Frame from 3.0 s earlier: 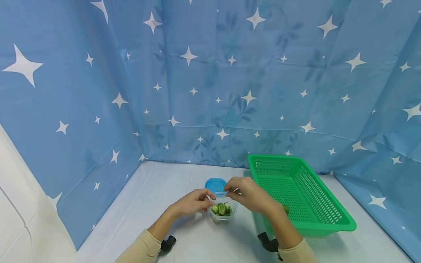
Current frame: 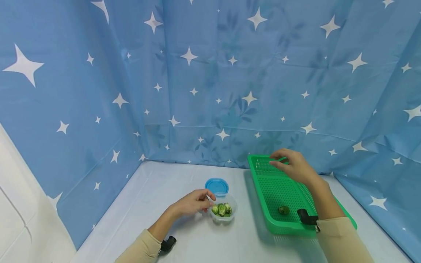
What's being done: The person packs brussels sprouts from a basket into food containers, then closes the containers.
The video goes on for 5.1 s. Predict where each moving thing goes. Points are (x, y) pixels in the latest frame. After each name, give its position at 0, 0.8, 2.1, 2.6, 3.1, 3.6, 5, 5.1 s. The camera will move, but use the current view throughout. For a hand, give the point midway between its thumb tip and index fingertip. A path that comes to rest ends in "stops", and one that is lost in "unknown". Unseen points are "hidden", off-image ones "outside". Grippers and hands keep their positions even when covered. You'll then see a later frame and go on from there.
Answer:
right hand: (274, 161) (276, 164) (278, 189) (282, 200) (286, 205) stops

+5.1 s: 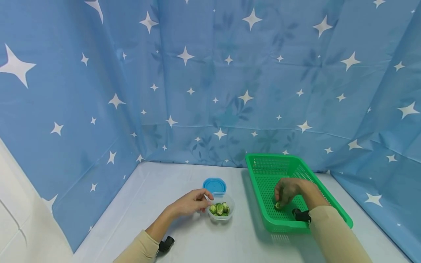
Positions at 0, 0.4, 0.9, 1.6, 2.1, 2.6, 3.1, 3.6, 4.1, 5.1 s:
green brussels sprout: (279, 205) (279, 205) (277, 202) (275, 199) (271, 190) (268, 175) (265, 161) (258, 149) (251, 148) (239, 154)
right hand: (284, 206) (284, 205) (281, 203) (279, 200) (275, 191) (272, 175) (270, 162) (265, 151) (257, 150) (248, 159)

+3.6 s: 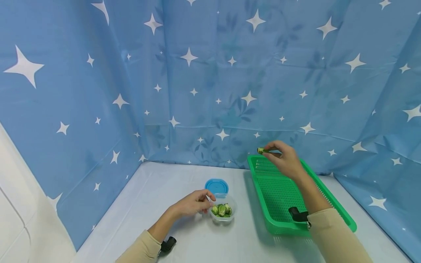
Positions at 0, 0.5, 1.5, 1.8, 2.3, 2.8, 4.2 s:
green brussels sprout: (261, 150) (253, 149) (242, 155) (241, 156) (239, 162) (238, 168) (231, 176)
right hand: (267, 153) (260, 151) (250, 160) (249, 161) (247, 166) (246, 172) (238, 180)

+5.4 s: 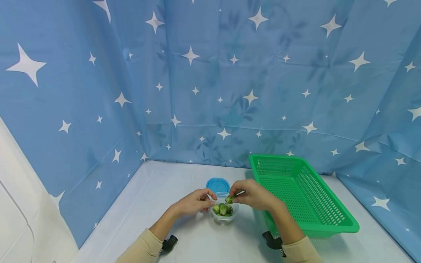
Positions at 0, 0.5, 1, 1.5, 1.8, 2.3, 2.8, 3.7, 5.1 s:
green brussels sprout: (230, 199) (230, 206) (231, 209) stops
left hand: (218, 202) (218, 202) (218, 203) (218, 203) (218, 203) (218, 203) (218, 202) (215, 192) (211, 182)
right hand: (235, 201) (235, 208) (235, 210) (235, 210) (234, 209) (234, 209) (233, 204) (223, 179) (229, 180)

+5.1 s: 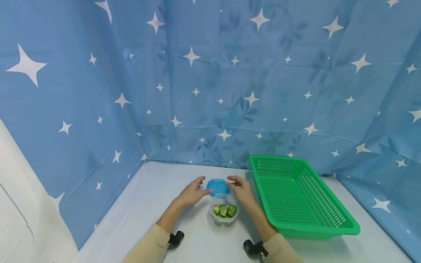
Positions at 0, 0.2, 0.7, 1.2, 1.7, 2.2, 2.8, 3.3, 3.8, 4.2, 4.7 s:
blue plastic container lid: (218, 188) (218, 188) (218, 188) (218, 187) (219, 186) (220, 183) (219, 181) (220, 181) (222, 187) (222, 192) (222, 199)
left hand: (212, 183) (213, 184) (215, 183) (213, 186) (214, 185) (215, 181) (214, 177) (215, 177) (219, 184) (218, 190) (218, 195)
right hand: (230, 181) (230, 183) (231, 186) (232, 189) (233, 186) (233, 182) (232, 180) (233, 179) (232, 182) (229, 186) (227, 192)

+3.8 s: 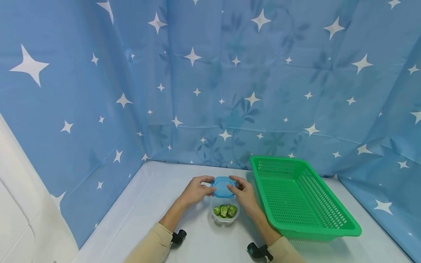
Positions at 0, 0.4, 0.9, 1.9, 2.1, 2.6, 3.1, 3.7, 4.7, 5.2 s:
blue plastic container lid: (223, 187) (223, 193) (223, 199) (224, 204) stops
left hand: (219, 184) (218, 190) (219, 196) (221, 200) stops
right hand: (232, 182) (229, 186) (228, 193) (229, 197) (229, 197) (229, 197) stops

